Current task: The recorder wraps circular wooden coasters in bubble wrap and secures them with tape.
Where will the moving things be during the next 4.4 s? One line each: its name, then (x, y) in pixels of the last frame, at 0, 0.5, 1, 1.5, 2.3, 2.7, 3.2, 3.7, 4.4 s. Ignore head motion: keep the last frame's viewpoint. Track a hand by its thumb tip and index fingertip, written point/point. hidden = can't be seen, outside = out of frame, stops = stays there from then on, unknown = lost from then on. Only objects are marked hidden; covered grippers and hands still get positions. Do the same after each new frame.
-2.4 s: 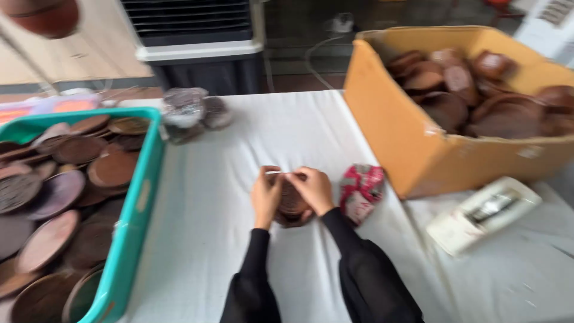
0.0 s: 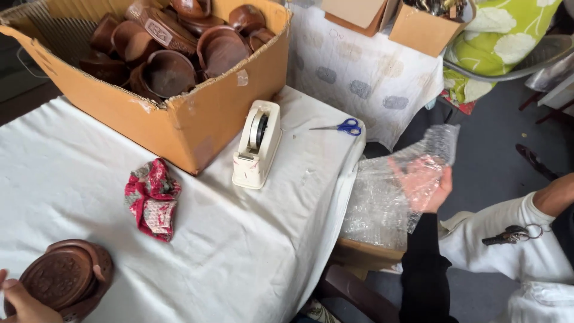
clear bubble wrap sheet: (414, 170) (301, 204) (314, 216) (302, 215) (298, 213) (289, 221) (262, 271) (209, 295) outside
left hand: (0, 280)/outside (263, 219)/(229, 201) (251, 205)/(250, 202) (239, 196)/(244, 195) (233, 191)/(237, 189) (226, 195)/(229, 192) (170, 203)/(175, 201) (135, 232)/(137, 231) outside
right hand: (406, 164)/(400, 161) (260, 239)/(257, 224) (351, 213)/(372, 187) (336, 222)/(336, 200) (324, 214)/(321, 213) (326, 215)/(329, 206) (356, 185)/(356, 181) (206, 219)/(204, 209) (145, 197)/(132, 191)

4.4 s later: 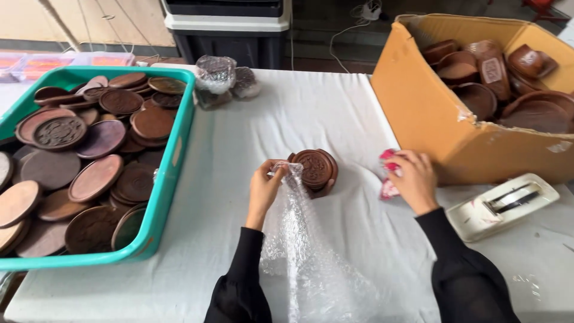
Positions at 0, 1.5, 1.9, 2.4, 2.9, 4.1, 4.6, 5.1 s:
clear bubble wrap sheet: (307, 256) (293, 225) (315, 229) (294, 227) (307, 229) (317, 221) (308, 215) (291, 195)
left hand: (285, 166)/(285, 167) (287, 164)/(301, 166) (305, 178)/(307, 171) (270, 180)/(258, 169) (276, 205)/(270, 169) (263, 160)/(260, 152) (298, 171)/(293, 152) (288, 165)/(277, 148)
right hand: (390, 173)/(388, 163) (317, 160)/(308, 152) (328, 145)/(321, 143) (326, 146)/(320, 141) (314, 153)/(303, 143) (325, 146)/(324, 146) (328, 138)/(325, 134) (318, 180)/(324, 152)

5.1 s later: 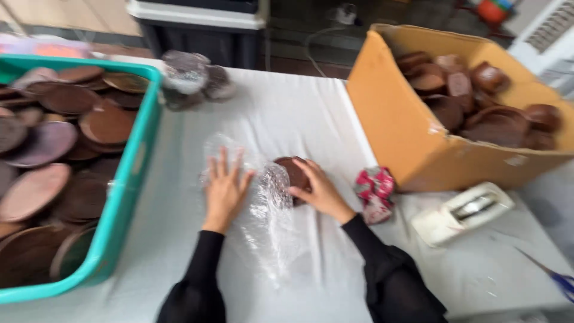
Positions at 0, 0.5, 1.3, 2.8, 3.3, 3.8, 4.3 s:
carved wooden coaster set in holder: (290, 180) (291, 177) (294, 173) (278, 194) (284, 190) (285, 186) (275, 182)
clear bubble wrap sheet: (260, 206) (259, 206) (263, 229) (273, 224) (284, 227) (271, 212) (280, 203)
left hand: (256, 174)/(244, 154) (261, 173)/(242, 150) (273, 187)/(255, 161) (263, 177)/(261, 173) (273, 220)/(282, 193) (271, 206)/(283, 185) (268, 208)/(267, 177)
right hand: (289, 190)/(295, 160) (273, 198)/(288, 162) (282, 201)/(290, 166) (273, 218)/(273, 191) (275, 214)/(281, 187) (274, 210)/(289, 170) (296, 217)/(310, 175)

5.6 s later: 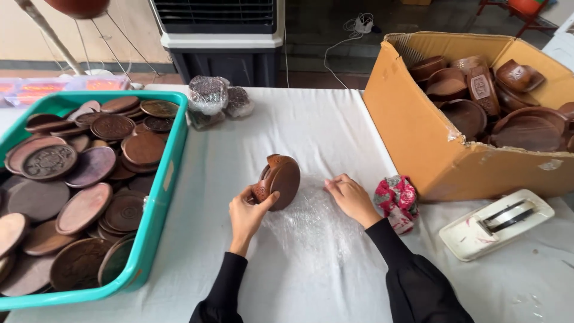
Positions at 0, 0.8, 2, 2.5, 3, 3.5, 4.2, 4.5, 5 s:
carved wooden coaster set in holder: (278, 183) (282, 179) (319, 190) (334, 183) (314, 177) (309, 192) (299, 199) (296, 204) (303, 202)
clear bubble wrap sheet: (314, 220) (312, 214) (314, 219) (309, 213) (291, 212) (291, 212) (291, 212) (291, 212) (307, 219)
left hand: (276, 194)/(265, 188) (279, 193)/(270, 189) (298, 213)/(273, 176) (291, 221)/(271, 216) (293, 231)/(259, 188) (283, 223)/(253, 184) (262, 196)/(242, 179) (261, 199)/(238, 184) (233, 198)/(232, 193)
right hand: (327, 184)/(329, 190) (326, 208)/(329, 181) (326, 185)/(325, 179) (337, 180)/(349, 166) (314, 192)/(317, 170) (316, 199)/(293, 195) (306, 213)/(289, 210) (316, 228)/(283, 214) (334, 197)/(345, 175)

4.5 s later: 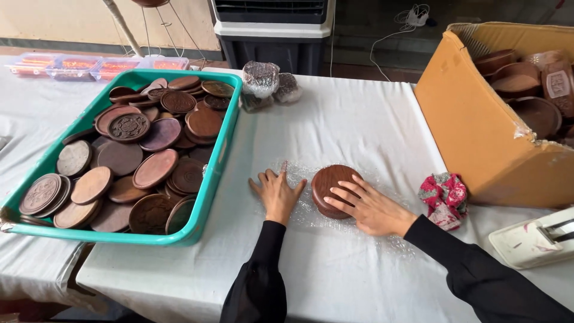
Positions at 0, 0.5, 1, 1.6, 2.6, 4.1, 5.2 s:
clear bubble wrap sheet: (336, 203) (349, 206) (349, 208) (352, 207) (343, 201) (340, 194) (353, 188)
left hand: (304, 182)/(283, 166) (279, 178)/(279, 174) (383, 212)/(372, 174) (359, 216)/(372, 185) (296, 192)/(313, 159) (308, 149)/(303, 157) (345, 198)/(349, 178)
right hand: (358, 216)/(327, 198) (377, 188)/(390, 168) (385, 180)/(385, 180) (403, 171)/(396, 172) (387, 184)/(405, 162) (319, 171)/(322, 158) (356, 141)/(353, 138)

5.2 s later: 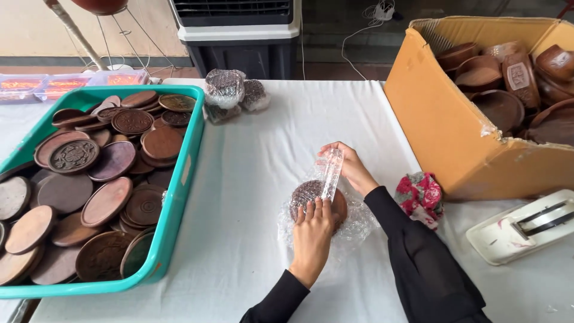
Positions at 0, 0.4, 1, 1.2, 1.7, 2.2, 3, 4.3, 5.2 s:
clear bubble wrap sheet: (326, 206) (319, 212) (323, 207) (324, 212) (324, 218) (325, 216) (325, 213) (318, 209) (314, 210)
left hand: (318, 218)/(321, 197) (339, 223)/(323, 200) (321, 232)/(323, 206) (320, 233)/(324, 210) (324, 234)/(324, 211) (312, 230)/(328, 206) (361, 285)/(356, 249) (320, 206)/(315, 199) (317, 259)/(310, 233)
right hand: (326, 154)/(323, 151) (329, 175)/(339, 146) (349, 187)/(353, 181) (364, 179)/(359, 176) (328, 216)/(324, 192) (339, 212)/(323, 202) (340, 207)/(327, 203) (337, 211)/(333, 200) (335, 196)/(332, 193)

